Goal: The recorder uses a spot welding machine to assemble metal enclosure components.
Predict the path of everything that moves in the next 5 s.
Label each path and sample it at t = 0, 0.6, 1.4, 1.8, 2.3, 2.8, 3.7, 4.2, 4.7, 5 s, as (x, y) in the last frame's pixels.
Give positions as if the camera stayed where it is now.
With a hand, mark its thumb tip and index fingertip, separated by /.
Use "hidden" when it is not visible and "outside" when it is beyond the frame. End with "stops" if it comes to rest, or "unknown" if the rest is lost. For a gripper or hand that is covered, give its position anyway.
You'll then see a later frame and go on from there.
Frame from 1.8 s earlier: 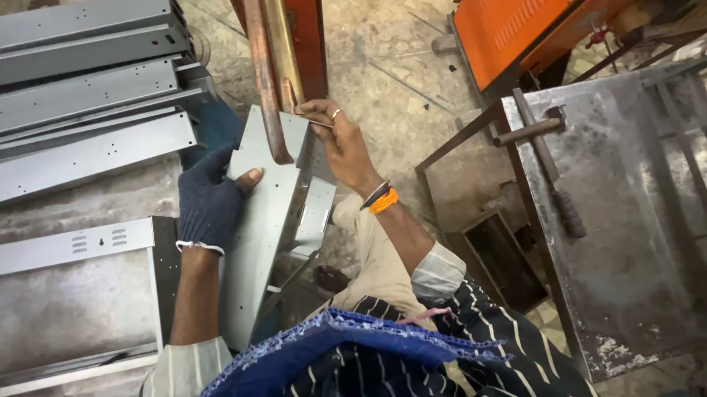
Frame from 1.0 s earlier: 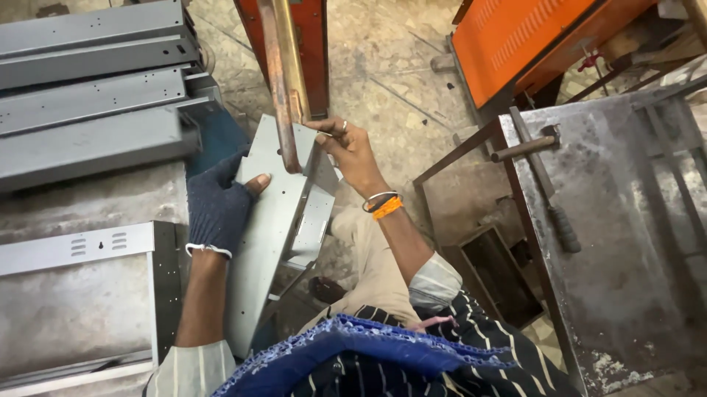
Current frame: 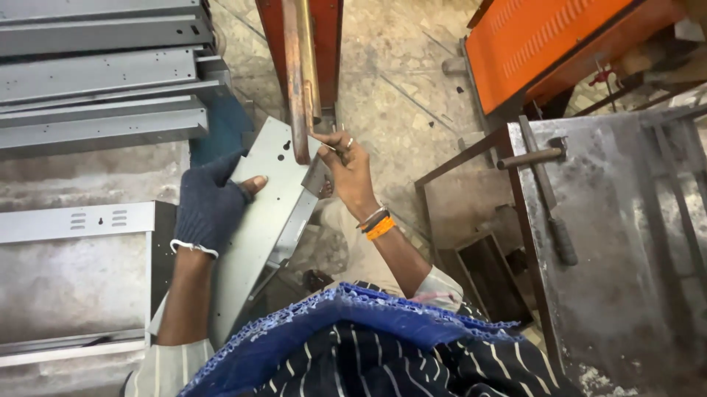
grey sheet-metal enclosure frame: (265, 221) (260, 222) (261, 220) (259, 224) (253, 220) (256, 221) (259, 205) (213, 187) (216, 188) (227, 201)
left hand: (264, 179)/(248, 154) (261, 182)/(245, 158) (264, 181)/(242, 156) (262, 184)/(248, 157) (259, 179)/(251, 156) (260, 178)/(250, 156) (262, 146)/(252, 140) (242, 122)/(228, 115) (241, 126)/(227, 127) (233, 119)/(228, 132)
right hand: (320, 149)/(318, 141) (285, 182)/(311, 136) (287, 183)/(314, 137) (285, 186)/(315, 142) (289, 181)/(318, 138) (293, 181)/(317, 138) (291, 158)/(326, 119) (289, 193)/(314, 139) (300, 198)/(311, 146) (320, 187)/(318, 143)

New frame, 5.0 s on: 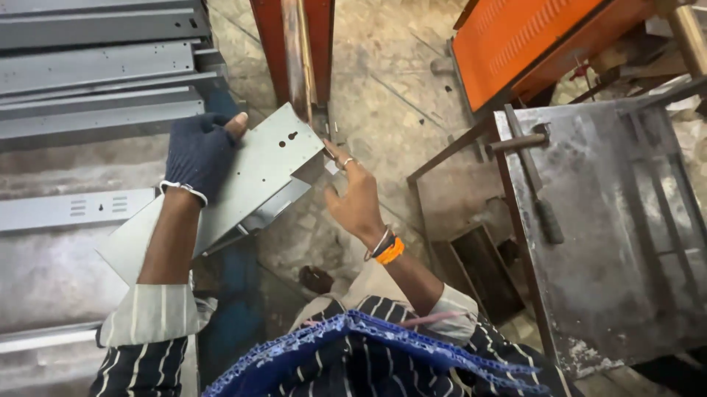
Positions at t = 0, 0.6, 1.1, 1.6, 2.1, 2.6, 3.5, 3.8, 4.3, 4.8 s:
grey sheet-metal enclosure frame: (237, 198) (261, 258) (334, 279) (405, 233) (504, 244) (703, 291) outside outside outside (612, 203)
small flat metal strip: hidden (367, 157) (368, 201) (451, 157) (525, 160) (567, 139) (607, 172) (603, 168) (610, 177) (598, 187)
left hand: (244, 118)/(237, 132) (278, 197)/(270, 184) (369, 219)/(362, 227) (449, 176)/(436, 190) (516, 171)/(514, 159) (562, 155)/(560, 154) (599, 180)/(595, 193) (596, 177)/(592, 190) (607, 183)/(598, 198) (594, 194)/(588, 204)
right hand: (328, 184)/(327, 140) (383, 163)/(383, 160) (445, 225)/(427, 202) (467, 248)/(470, 244) (535, 264)/(549, 269) (689, 228)/outside outside (706, 205)/outside outside outside

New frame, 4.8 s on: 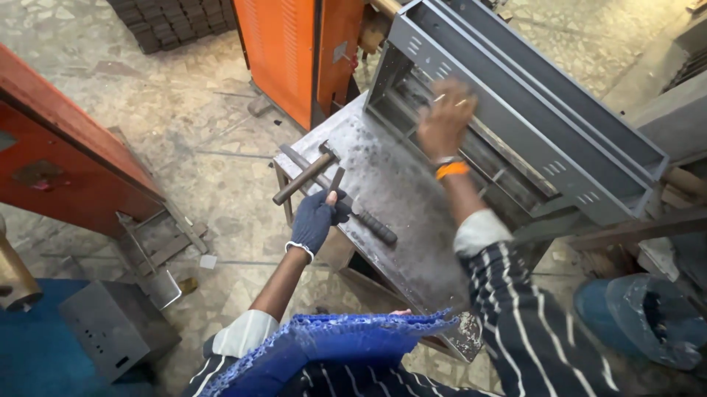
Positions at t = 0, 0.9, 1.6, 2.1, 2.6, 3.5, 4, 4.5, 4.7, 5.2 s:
small flat metal strip: (336, 181) (165, 269) outside outside (80, 375) (96, 340) outside outside outside outside
left hand: (333, 192)/(343, 198) (171, 282)/(182, 281) outside outside outside/(86, 393) (95, 355)/(138, 359) outside/(69, 385) outside (28, 390)/outside (14, 387)/outside
right hand: (420, 110)/(435, 86) (217, 229)/(220, 228) outside outside (126, 370)/(127, 354) (142, 324)/(141, 310) (171, 331)/(166, 312) (66, 385)/(67, 368) outside/(39, 379) outside

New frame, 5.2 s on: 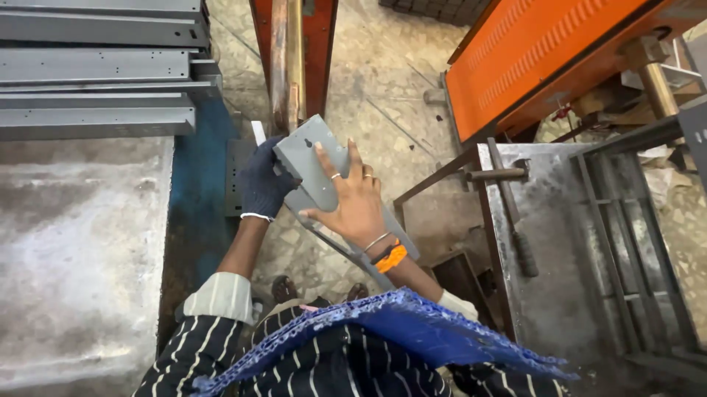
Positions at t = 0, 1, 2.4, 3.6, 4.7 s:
grey sheet-metal enclosure frame: (340, 204) (337, 199) (398, 217) (542, 277) (537, 282)
small flat metal strip: (258, 132) (259, 126) (291, 154) (432, 168) (424, 179)
left hand: (302, 178)/(283, 140) (304, 171)/(280, 140) (332, 197)/(310, 172) (451, 224)/(441, 193) (451, 206)/(442, 200)
right hand: (302, 219)/(317, 149) (317, 207)/(324, 141) (367, 229)/(378, 167) (492, 272)/(526, 220) (480, 284)/(503, 231)

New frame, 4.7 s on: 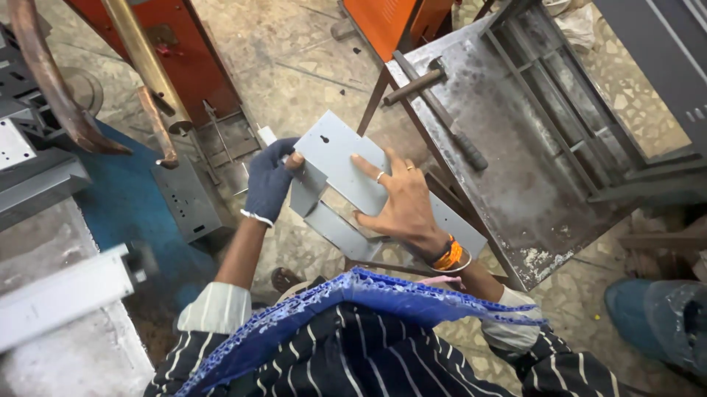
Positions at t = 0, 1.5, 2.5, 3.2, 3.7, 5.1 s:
grey sheet-metal enclosure frame: (376, 198) (337, 198) (242, 235) (201, 220) (196, 214) (191, 208)
small flat metal strip: (267, 137) (241, 173) (129, 224) (98, 192) (76, 170) (146, 204)
left hand: (304, 152)/(304, 149) (241, 173)/(237, 161) (134, 220)/(136, 210) (64, 172)/(71, 173) (78, 163)/(87, 153) (126, 172)/(78, 154)
right hand: (356, 217)/(351, 157) (323, 220)/(308, 151) (234, 261)/(192, 203) (170, 242)/(128, 178) (171, 235)/(133, 171) (161, 219)/(110, 147)

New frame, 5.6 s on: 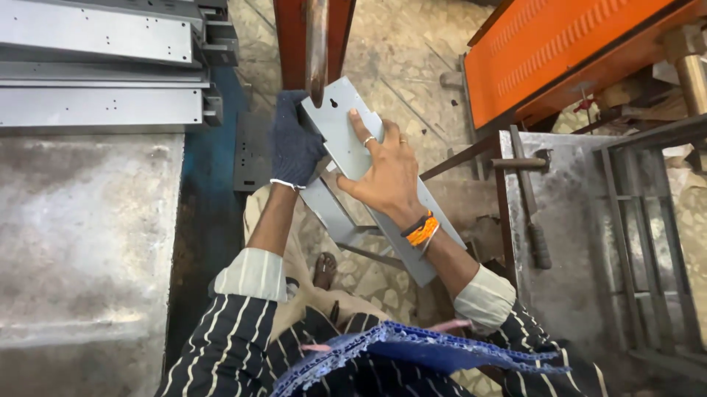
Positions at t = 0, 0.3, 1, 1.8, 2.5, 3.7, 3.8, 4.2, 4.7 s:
grey sheet-metal enclosure frame: (370, 185) (369, 184) (371, 187) (368, 193) (361, 171) (385, 167) (381, 174) (362, 189) (365, 202)
left hand: (330, 125)/(304, 98) (325, 125)/(304, 101) (318, 129)/(304, 101) (322, 129)/(301, 102) (320, 140)/(292, 91) (340, 151)/(299, 109) (337, 154)/(301, 110) (334, 153)/(311, 102) (333, 167)/(316, 112)
right hand: (342, 178)/(351, 108) (337, 179)/(351, 111) (336, 183)/(350, 113) (332, 184)/(345, 113) (330, 172)/(337, 101) (357, 178)/(347, 114) (354, 182)/(349, 117) (338, 187)/(363, 118) (333, 190)/(383, 126)

